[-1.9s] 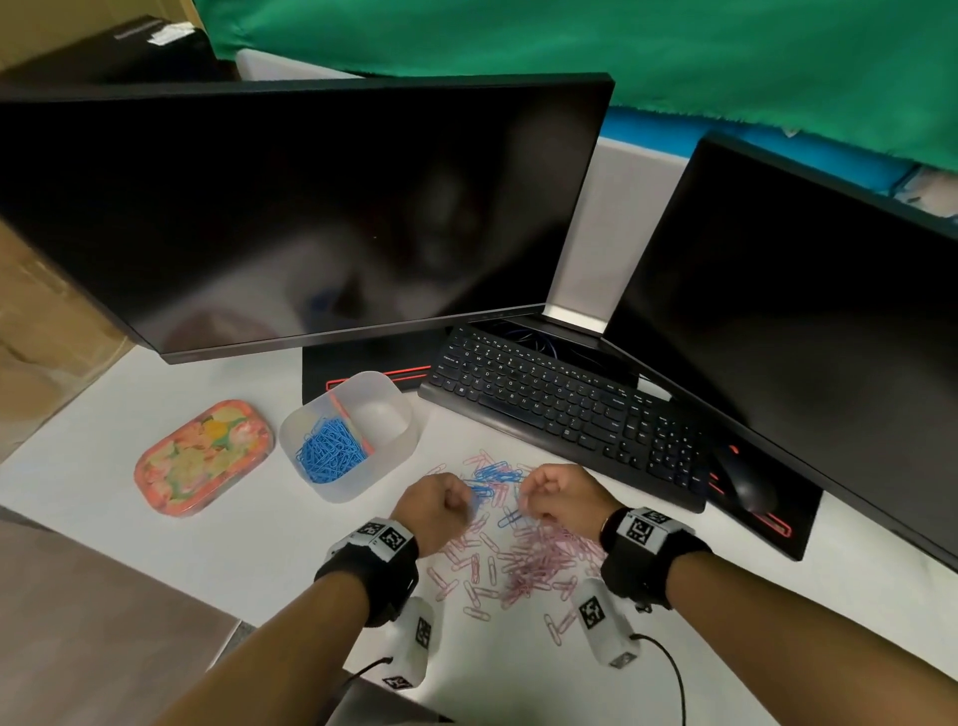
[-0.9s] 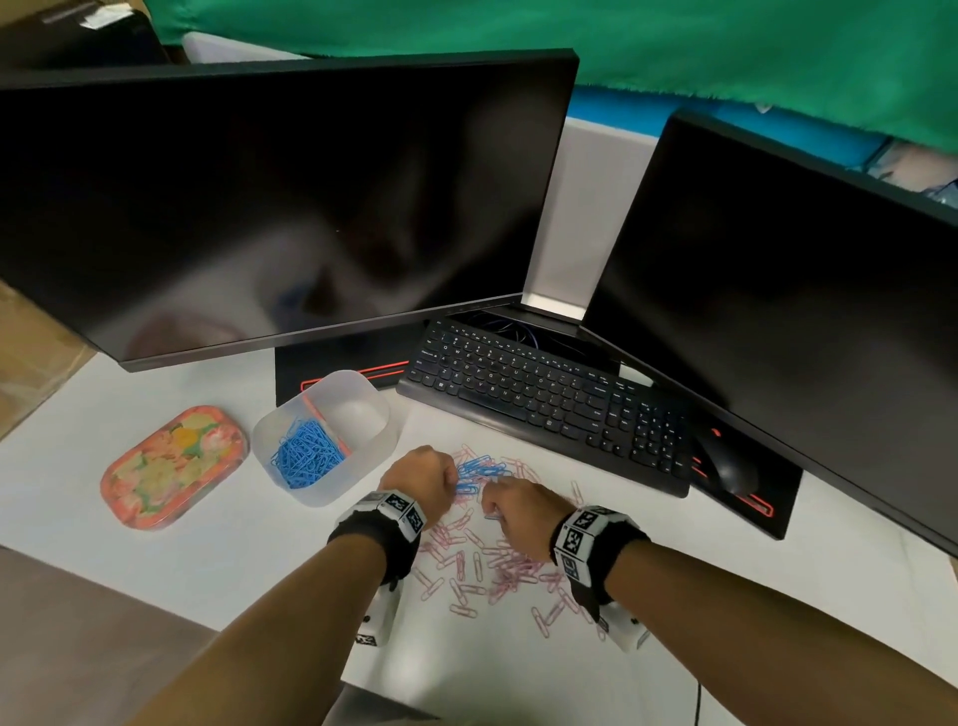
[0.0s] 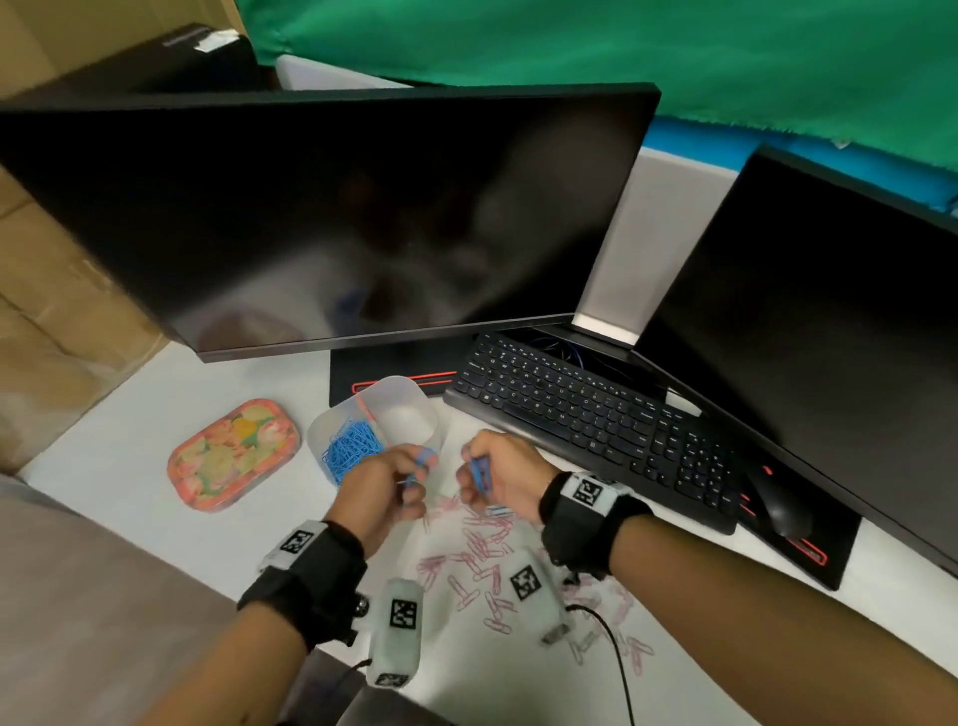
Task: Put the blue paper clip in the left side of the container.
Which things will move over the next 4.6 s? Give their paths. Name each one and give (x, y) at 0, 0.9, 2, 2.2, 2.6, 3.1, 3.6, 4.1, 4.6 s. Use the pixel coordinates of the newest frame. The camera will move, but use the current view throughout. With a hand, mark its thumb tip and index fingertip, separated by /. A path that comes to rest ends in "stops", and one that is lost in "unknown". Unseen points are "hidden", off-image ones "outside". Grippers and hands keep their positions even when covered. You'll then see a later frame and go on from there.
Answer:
bunch of blue paper clips: (479, 475) (514, 486) (528, 482) (554, 463) (559, 480) (525, 484) (517, 488) (536, 465) (563, 475)
small bunch of blue paper clips: (421, 463) hidden hidden (493, 482) (473, 475) hidden hidden hidden hidden
left hand: (413, 475)/(433, 464) (460, 468)/(474, 471) (472, 491)/(495, 477) (475, 481)/(494, 476) (471, 460)/(489, 452) (464, 469)/(494, 480) (481, 476)/(494, 484) (482, 492)/(498, 495) (502, 514)/(506, 515)
right hand: (468, 458)/(464, 463) (537, 454)/(532, 468) (557, 496)/(544, 477) (549, 487)/(549, 477) (553, 467)/(543, 460) (553, 474)/(540, 477) (522, 485)/(513, 482) (538, 472)/(536, 466) (551, 451)/(552, 460)

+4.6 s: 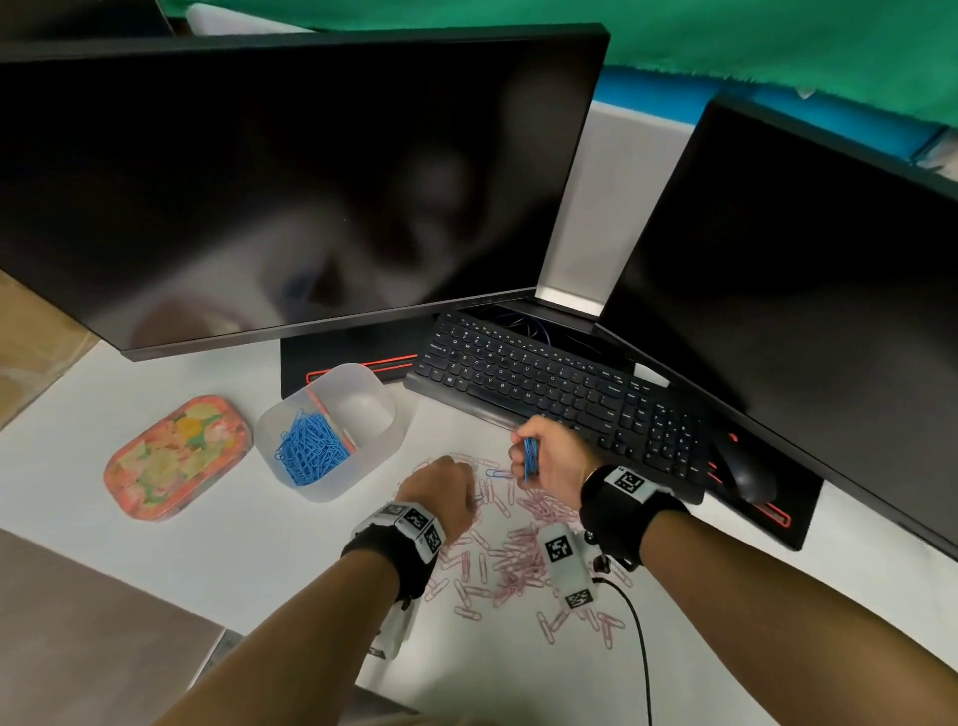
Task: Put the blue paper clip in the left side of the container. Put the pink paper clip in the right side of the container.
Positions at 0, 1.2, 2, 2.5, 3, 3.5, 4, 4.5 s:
bunch of blue paper clips: (530, 457) hidden (453, 439) (309, 429) (303, 454) stops
small bunch of blue paper clips: hidden (438, 479) (373, 447) (274, 446) hidden hidden hidden hidden
bunch of pink paper clips: (512, 554) (512, 554) (512, 554) (512, 554) (512, 554) (490, 548) (511, 551) (497, 535)
left hand: (469, 501)/(472, 501) (429, 463)/(443, 459) (374, 425)/(387, 421) (264, 425)/(279, 424) (326, 506)/(347, 511) (478, 514)/(479, 458) (435, 583)/(427, 495) (461, 530)/(474, 510)
right hand: (516, 433)/(517, 443) (505, 479)/(483, 479) (430, 425)/(409, 424) (309, 406)/(296, 412) (508, 474)/(501, 458) (502, 542)/(524, 491) (572, 603)/(606, 524) (538, 539)/(530, 540)

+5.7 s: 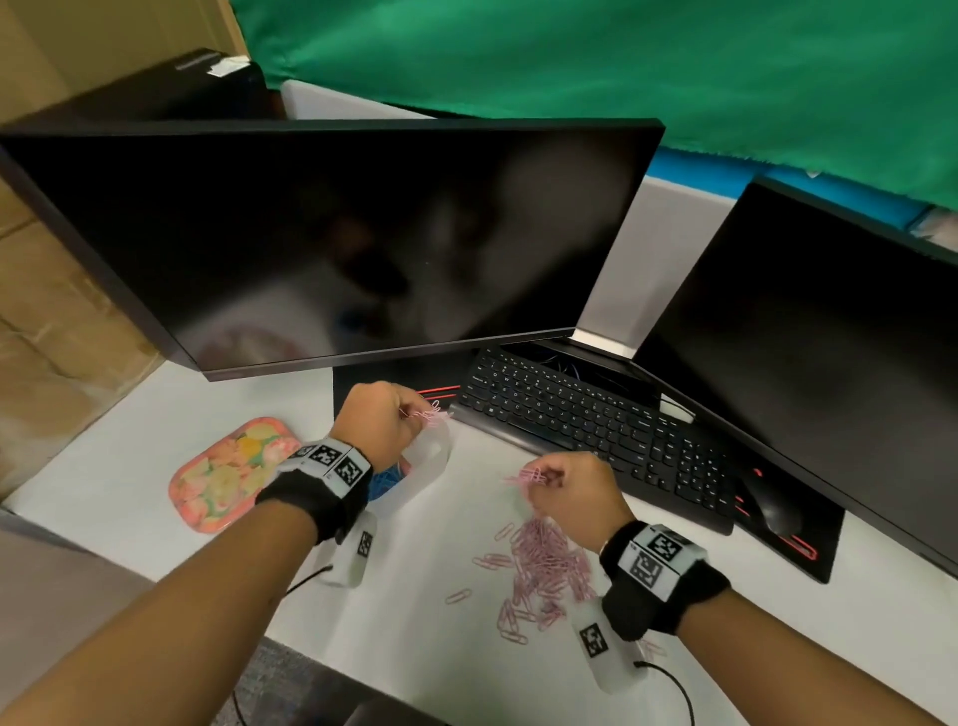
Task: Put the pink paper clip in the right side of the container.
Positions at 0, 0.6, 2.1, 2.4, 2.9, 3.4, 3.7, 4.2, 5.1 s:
translucent divided plastic container: (409, 464) (409, 464) (409, 464) (409, 464) (409, 464) (409, 464) (388, 442) (412, 448) (440, 458)
left hand: (420, 412)/(430, 408) (360, 425)/(377, 428) (547, 606)/(532, 548) (522, 556)/(530, 550) (526, 537)/(530, 542) (426, 425)/(428, 434) (424, 432)/(421, 426) (445, 486)/(461, 467) (505, 562)/(524, 507)
right hand: (530, 487)/(518, 481) (431, 420)/(417, 418) (549, 604)/(556, 546) (567, 563)/(554, 561) (573, 559)/(560, 555) (521, 507)/(526, 523) (466, 436)/(468, 448) (457, 436)/(460, 423) (541, 576)/(507, 546)

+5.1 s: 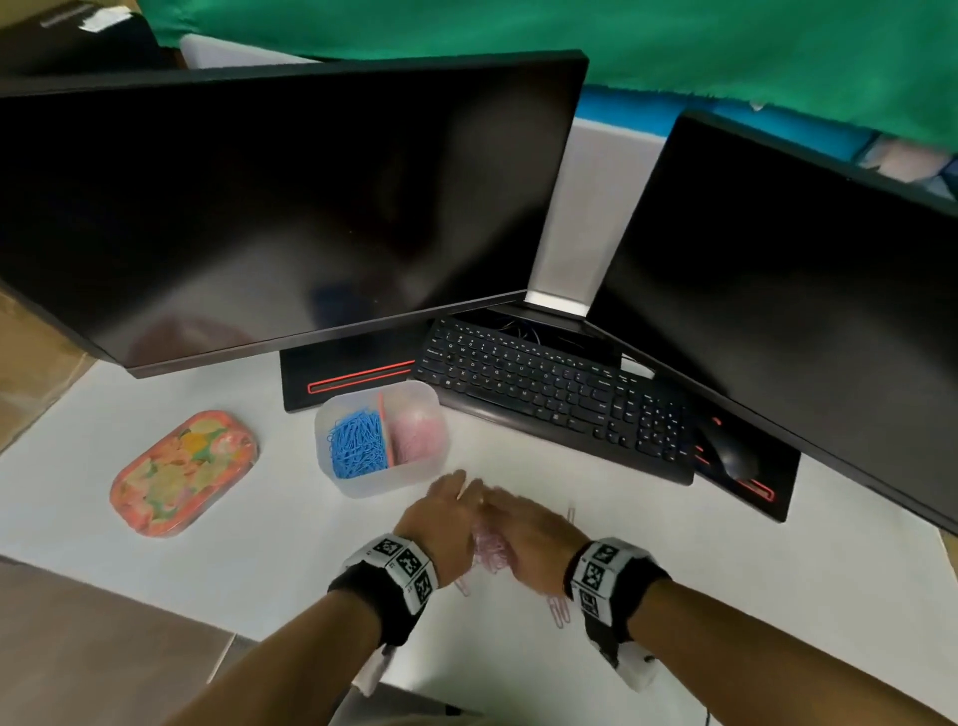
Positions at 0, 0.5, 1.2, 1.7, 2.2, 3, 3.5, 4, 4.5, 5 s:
bunch of pink paper clips: (491, 548) (511, 553) (509, 540) (502, 524) (506, 559) stops
left hand: (467, 533)/(484, 476) (481, 582)/(482, 501) (491, 527)/(489, 530) (485, 494)/(489, 497) (412, 405)/(420, 411) (407, 425)/(406, 392) (461, 531)/(462, 525) (451, 545)/(453, 541) (464, 619)/(454, 510) (478, 590)/(471, 521)
right hand: (504, 543)/(468, 517) (553, 563)/(536, 509) (511, 532)/(509, 537) (520, 505)/(511, 505) (491, 478)/(491, 482) (416, 424)/(413, 394) (496, 706)/(511, 638) (480, 718)/(499, 636) (587, 614)/(594, 566) (540, 581)/(545, 564)

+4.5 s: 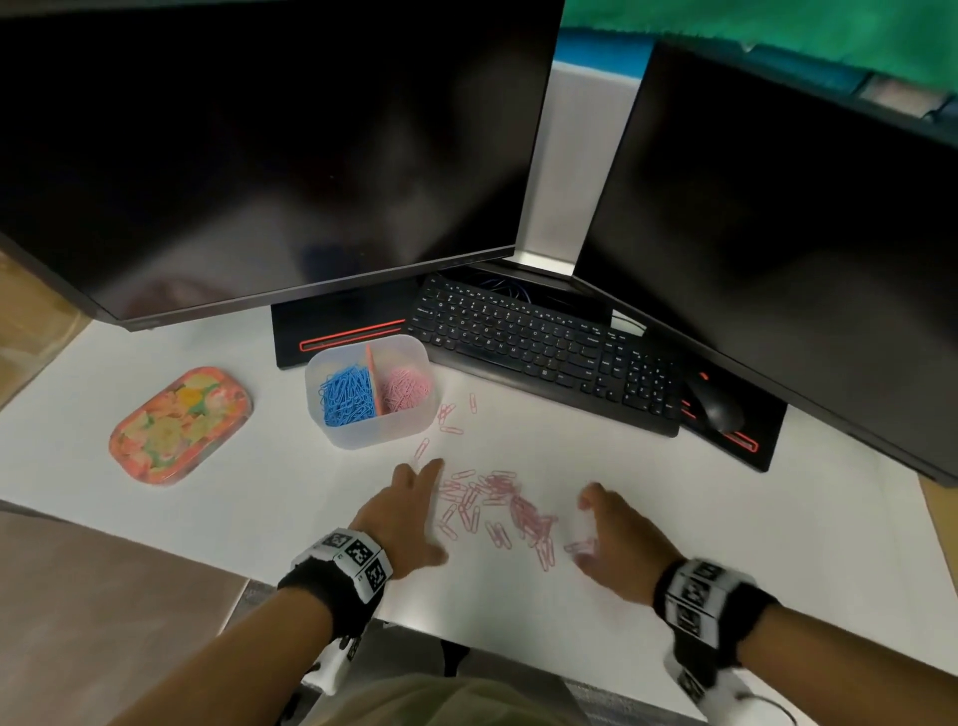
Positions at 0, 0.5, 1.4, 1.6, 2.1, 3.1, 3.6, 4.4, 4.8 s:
bunch of pink paper clips: (498, 504) (493, 500) (486, 483) (487, 478) (479, 455) (394, 367) (466, 472) stops
left hand: (451, 558)/(442, 459) (465, 533)/(459, 470) (491, 539)/(467, 457) (484, 498)/(469, 457) (470, 460)/(475, 460) (364, 386)/(380, 382) (435, 472)/(429, 431) (443, 518)/(450, 449) (451, 484)/(453, 457)
right hand: (569, 553)/(577, 509) (525, 525)/(530, 509) (491, 527)/(489, 437) (486, 500)/(481, 454) (486, 461)/(490, 471) (403, 365)/(410, 367) (477, 414)/(463, 386) (517, 487)/(513, 442) (467, 508)/(475, 444)

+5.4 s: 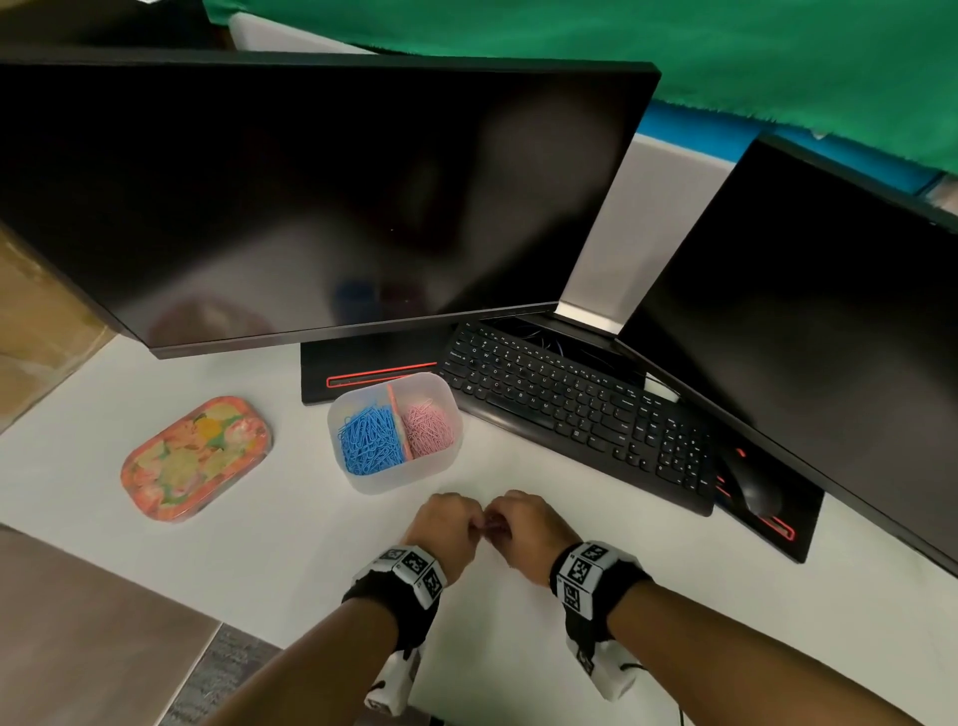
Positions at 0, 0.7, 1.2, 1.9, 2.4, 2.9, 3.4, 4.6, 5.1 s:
bunch of pink paper clips: (485, 522) (463, 422) (438, 425) (501, 545) (476, 543) (472, 541) (465, 517) (426, 426) (426, 426)
left hand: (479, 519)/(487, 524) (439, 427)/(454, 434) (416, 425)/(433, 422) (468, 505)/(494, 475) (458, 539)/(466, 525) (459, 532)/(457, 519) (460, 522)/(469, 528) (465, 497)/(451, 484) (439, 493)/(452, 485)
right hand: (484, 525)/(485, 518) (463, 433)/(459, 435) (496, 412)/(473, 408) (519, 554)/(507, 505) (485, 551)/(490, 541) (475, 551)/(470, 519) (474, 527)/(475, 525) (507, 483)/(478, 472) (509, 504)/(481, 491)

